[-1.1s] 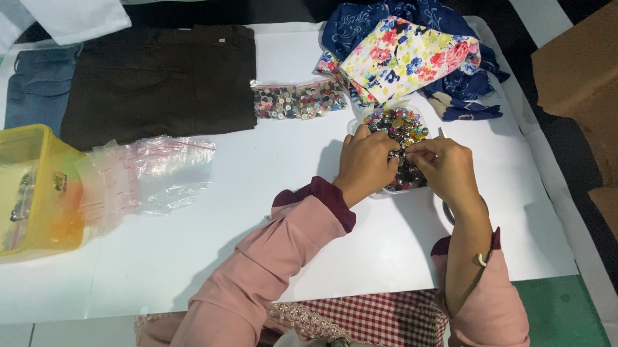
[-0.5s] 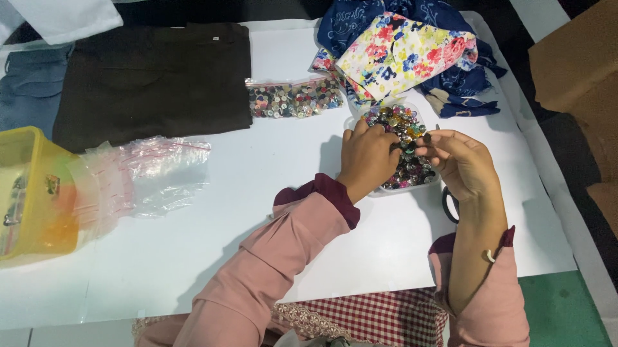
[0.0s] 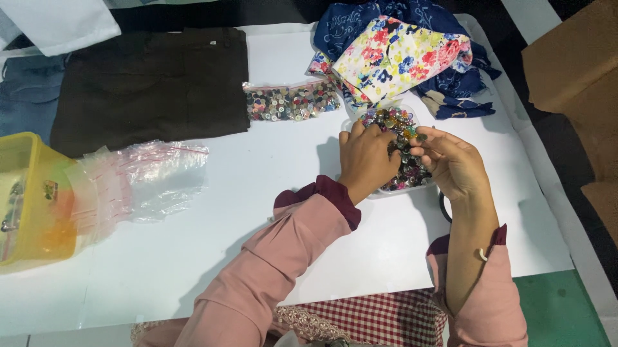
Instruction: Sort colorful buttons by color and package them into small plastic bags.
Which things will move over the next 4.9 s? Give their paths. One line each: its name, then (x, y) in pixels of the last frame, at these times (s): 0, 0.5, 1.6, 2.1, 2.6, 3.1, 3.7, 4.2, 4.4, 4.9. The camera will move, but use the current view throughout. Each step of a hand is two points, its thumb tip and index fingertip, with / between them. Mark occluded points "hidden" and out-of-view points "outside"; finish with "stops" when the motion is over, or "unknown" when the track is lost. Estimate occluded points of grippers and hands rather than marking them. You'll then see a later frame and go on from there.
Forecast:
dark round button: (421, 138) (417, 141) (285, 159) stops
dark round button: (392, 146) (392, 148) (275, 162) stops
left hand: (393, 151)/(392, 143) (393, 150)/(395, 143) (279, 165)/(274, 153) (308, 166)/(306, 152) (396, 158)/(396, 156) (400, 165)/(395, 160) (392, 168)/(391, 157) (393, 169)/(393, 160) (396, 166)/(397, 160) (390, 158)/(389, 154)
right hand: (426, 140)/(420, 130) (419, 143)/(419, 130) (294, 158)/(288, 155) (359, 140)/(352, 131) (415, 148)/(414, 137) (412, 149)/(409, 139) (398, 139)/(391, 132) (399, 135)/(398, 130) (414, 141)/(415, 134) (403, 149)/(404, 142)

